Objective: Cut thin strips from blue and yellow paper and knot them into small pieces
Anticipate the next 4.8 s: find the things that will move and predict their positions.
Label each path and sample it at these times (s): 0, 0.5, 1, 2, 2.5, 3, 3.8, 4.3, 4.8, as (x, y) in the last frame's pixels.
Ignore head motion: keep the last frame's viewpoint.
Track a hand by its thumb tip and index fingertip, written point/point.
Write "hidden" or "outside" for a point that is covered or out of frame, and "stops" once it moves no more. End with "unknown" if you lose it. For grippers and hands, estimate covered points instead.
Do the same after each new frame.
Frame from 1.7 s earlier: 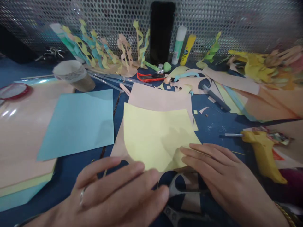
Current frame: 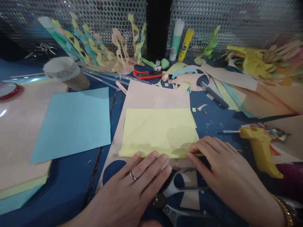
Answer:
left hand: (160, 213)/(172, 171) (157, 215)/(170, 172) (159, 211)/(169, 172) (162, 208)/(168, 172) (157, 195)/(162, 166) (163, 210)/(160, 166) (149, 211)/(145, 167) (146, 214)/(152, 177) (171, 210)/(162, 165)
right hand: (193, 153)/(194, 158) (193, 153)/(195, 158) (193, 154)/(195, 159) (193, 152)/(194, 156) (179, 186)/(169, 165) (176, 184)/(166, 163) (178, 186)/(167, 165) (177, 187)/(166, 165) (176, 186)/(167, 162)

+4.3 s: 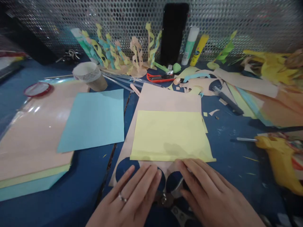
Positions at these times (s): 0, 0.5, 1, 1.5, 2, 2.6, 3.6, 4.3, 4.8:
yellow paper sheet: (171, 135) (172, 135) (172, 135) (168, 137) (165, 136) (166, 140) (178, 145) (153, 114) (154, 146)
left hand: (154, 210)/(162, 176) (180, 210)/(172, 166) (147, 197)/(147, 161) (163, 219)/(168, 177) (171, 211)/(176, 170) (114, 156)/(122, 135) (158, 182)/(152, 152) (151, 149)/(154, 135) (170, 185)/(165, 211)
right hand: (187, 188)/(175, 167) (187, 187)/(176, 163) (226, 190)/(209, 171) (229, 196)/(212, 168) (191, 185)/(182, 171) (196, 181)/(181, 172) (197, 181)/(183, 171) (249, 182)/(235, 163) (213, 196)/(200, 178)

